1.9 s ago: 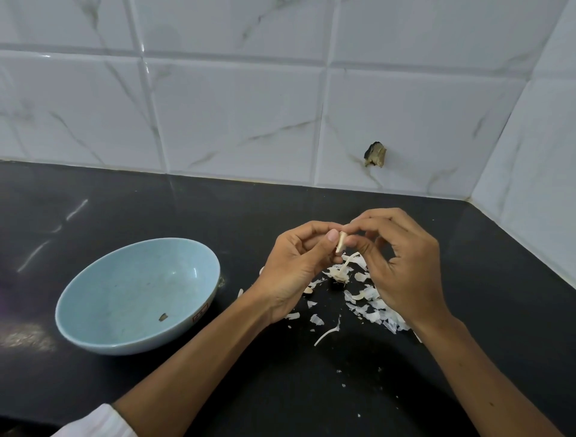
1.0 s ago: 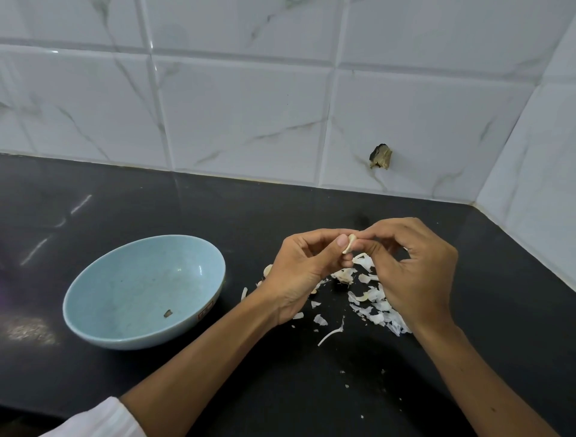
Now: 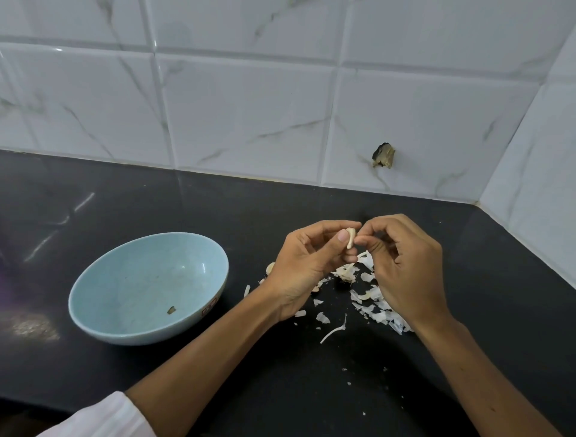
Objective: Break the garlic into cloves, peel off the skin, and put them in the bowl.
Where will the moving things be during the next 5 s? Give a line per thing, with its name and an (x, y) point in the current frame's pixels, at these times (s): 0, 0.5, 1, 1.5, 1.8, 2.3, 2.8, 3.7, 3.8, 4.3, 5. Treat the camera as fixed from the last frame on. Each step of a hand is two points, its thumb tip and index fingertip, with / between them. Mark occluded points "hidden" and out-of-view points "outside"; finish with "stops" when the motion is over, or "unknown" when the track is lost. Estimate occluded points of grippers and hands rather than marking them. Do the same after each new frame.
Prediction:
small garlic clove: (351, 238) (342, 232) (353, 244) (353, 246) (342, 236) (331, 226) (339, 227) (357, 241) (356, 242) (355, 242) (349, 242)
left hand: (346, 235)/(355, 228) (341, 232)/(338, 226) (348, 243)/(348, 244) (349, 244)/(348, 246) (337, 232)/(337, 234) (326, 222)/(326, 220) (335, 228)/(339, 221) (353, 248)/(358, 238) (353, 249)/(358, 238) (354, 248)/(355, 237) (343, 242)/(350, 237)
right hand: (361, 234)/(360, 238) (370, 251)/(357, 249) (354, 240)/(356, 236) (357, 238)/(360, 243) (355, 248)/(353, 253) (355, 255)/(356, 256) (368, 258)/(343, 251) (362, 237)/(365, 241) (361, 239)/(363, 242) (365, 239)/(362, 246) (355, 241)/(356, 236)

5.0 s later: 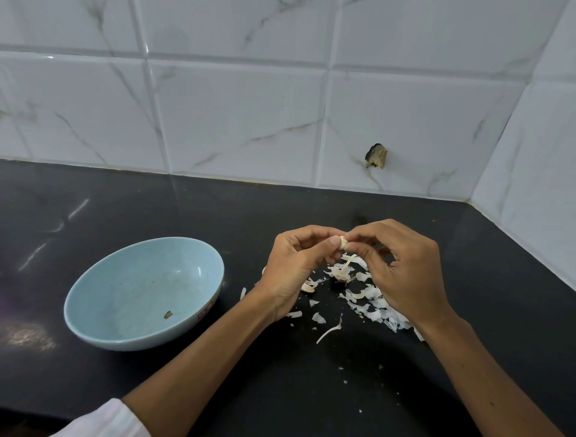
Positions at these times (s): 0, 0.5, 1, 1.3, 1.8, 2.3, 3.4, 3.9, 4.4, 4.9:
small garlic clove: (342, 242) (348, 247) (348, 246) (347, 243) (329, 227) (331, 224) (339, 236) (346, 238) (352, 243) (344, 236)
left hand: (337, 242)/(343, 238) (341, 247)/(345, 242) (344, 246)/(345, 241) (343, 245)/(345, 239) (325, 227)/(330, 227) (325, 224)/(332, 219) (331, 228)/(343, 230) (339, 240)/(349, 233) (346, 243)/(352, 241) (341, 236)/(341, 225)
right hand: (348, 241)/(349, 236) (354, 243)/(355, 247) (361, 241)/(357, 249) (364, 240)/(356, 248) (342, 258)/(334, 267) (361, 252)/(353, 248) (347, 239)/(346, 225) (347, 239)/(353, 234) (355, 243)/(358, 245) (354, 246)/(350, 253)

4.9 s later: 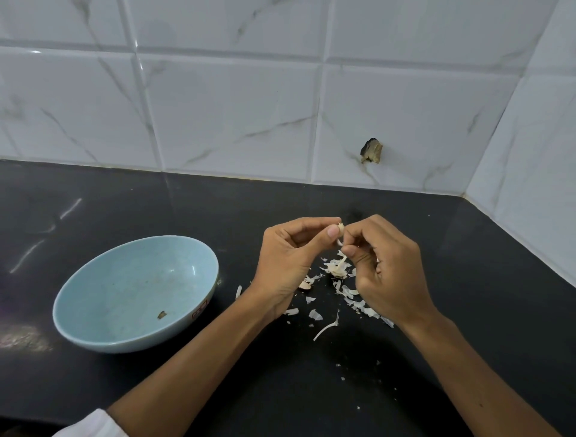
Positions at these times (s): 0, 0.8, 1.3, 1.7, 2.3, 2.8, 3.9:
small garlic clove: (340, 232) (320, 224) (322, 227) (317, 222) (334, 240) (340, 239) (339, 236)
left hand: (337, 232)/(337, 221) (316, 216)/(321, 217) (319, 220)/(326, 215) (311, 217)/(320, 213) (332, 231)/(337, 234) (333, 239)/(340, 233) (337, 234)/(338, 226)
right hand: (350, 242)/(347, 248) (340, 257)/(338, 263) (320, 255)/(327, 235) (350, 247)/(342, 244) (341, 239)/(343, 241) (349, 241)/(345, 244) (344, 237)/(343, 227)

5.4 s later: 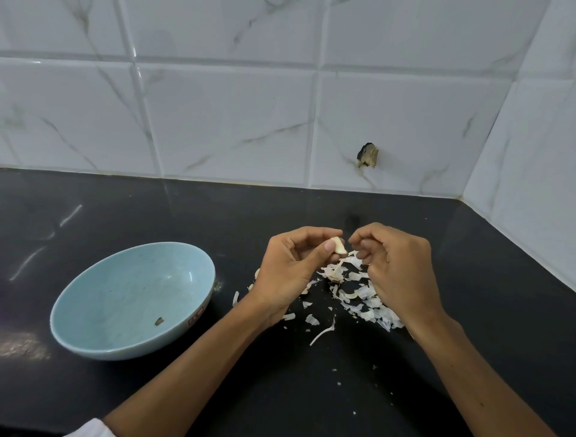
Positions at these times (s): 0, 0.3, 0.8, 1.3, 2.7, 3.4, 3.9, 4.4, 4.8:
small garlic clove: (338, 245) (335, 239) (333, 236) (339, 236) (336, 247) (337, 233) (333, 248) (336, 250) (336, 254)
left hand: (332, 244)/(337, 233) (328, 239)/(331, 231) (323, 237)/(331, 224) (329, 238)/(333, 227) (341, 253)/(335, 237) (330, 234)/(332, 221) (330, 236)/(338, 237) (334, 240)/(339, 252) (334, 243)/(338, 256)
right hand: (371, 247)/(351, 242) (351, 231)/(346, 229) (336, 244)/(339, 237) (340, 241)/(342, 234) (342, 235)/(338, 244) (361, 227)/(357, 215) (339, 240)/(341, 233) (345, 236)/(346, 243) (355, 240)/(343, 244)

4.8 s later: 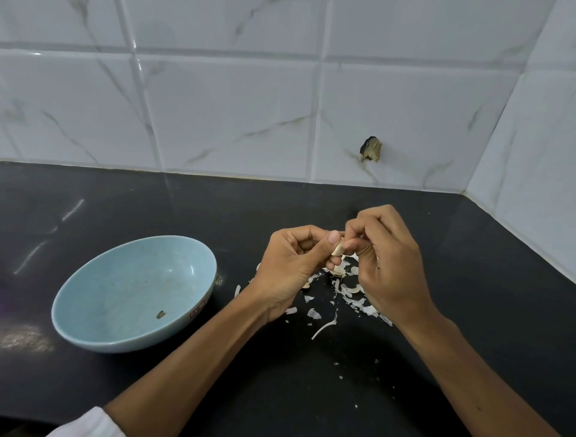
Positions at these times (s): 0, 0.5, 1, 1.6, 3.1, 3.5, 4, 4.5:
small garlic clove: (338, 248) (336, 237) (323, 225) (328, 222) (348, 239) (349, 238) (343, 234) (344, 239)
left hand: (337, 237)/(340, 250) (331, 230)/(336, 229) (315, 223)/(325, 213) (323, 230)/(325, 216) (343, 248)/(339, 243) (344, 249)/(342, 240) (348, 245)/(339, 212) (349, 246)/(348, 226)
right hand: (358, 235)/(346, 238) (365, 247)/(346, 244) (363, 233)/(357, 234) (354, 232)/(352, 222) (352, 232)/(353, 238) (357, 231)/(356, 236) (350, 223)/(350, 228) (353, 229)/(350, 235)

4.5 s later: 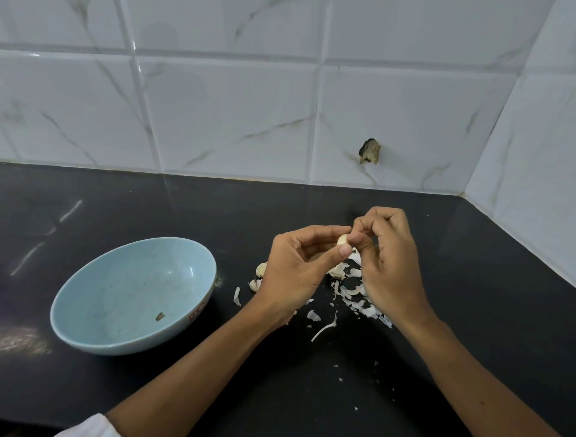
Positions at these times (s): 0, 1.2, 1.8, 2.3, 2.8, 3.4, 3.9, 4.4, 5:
small garlic clove: (343, 241) (326, 228) (322, 226) (334, 238) (331, 241) (334, 234) (333, 238) (331, 233) (337, 229)
left hand: (348, 248)/(348, 228) (320, 228)/(314, 219) (315, 227)/(317, 219) (325, 238)/(331, 232) (329, 240)/(327, 235) (318, 235)/(323, 231) (324, 232)/(326, 234) (310, 226)/(312, 233) (337, 238)/(336, 219)
right hand: (352, 231)/(349, 237) (337, 238)/(336, 244) (353, 247)/(347, 251) (333, 246)/(335, 231) (331, 249)/(329, 238) (336, 241)/(334, 230) (330, 249)/(329, 237) (332, 242)/(331, 229) (344, 238)/(350, 231)

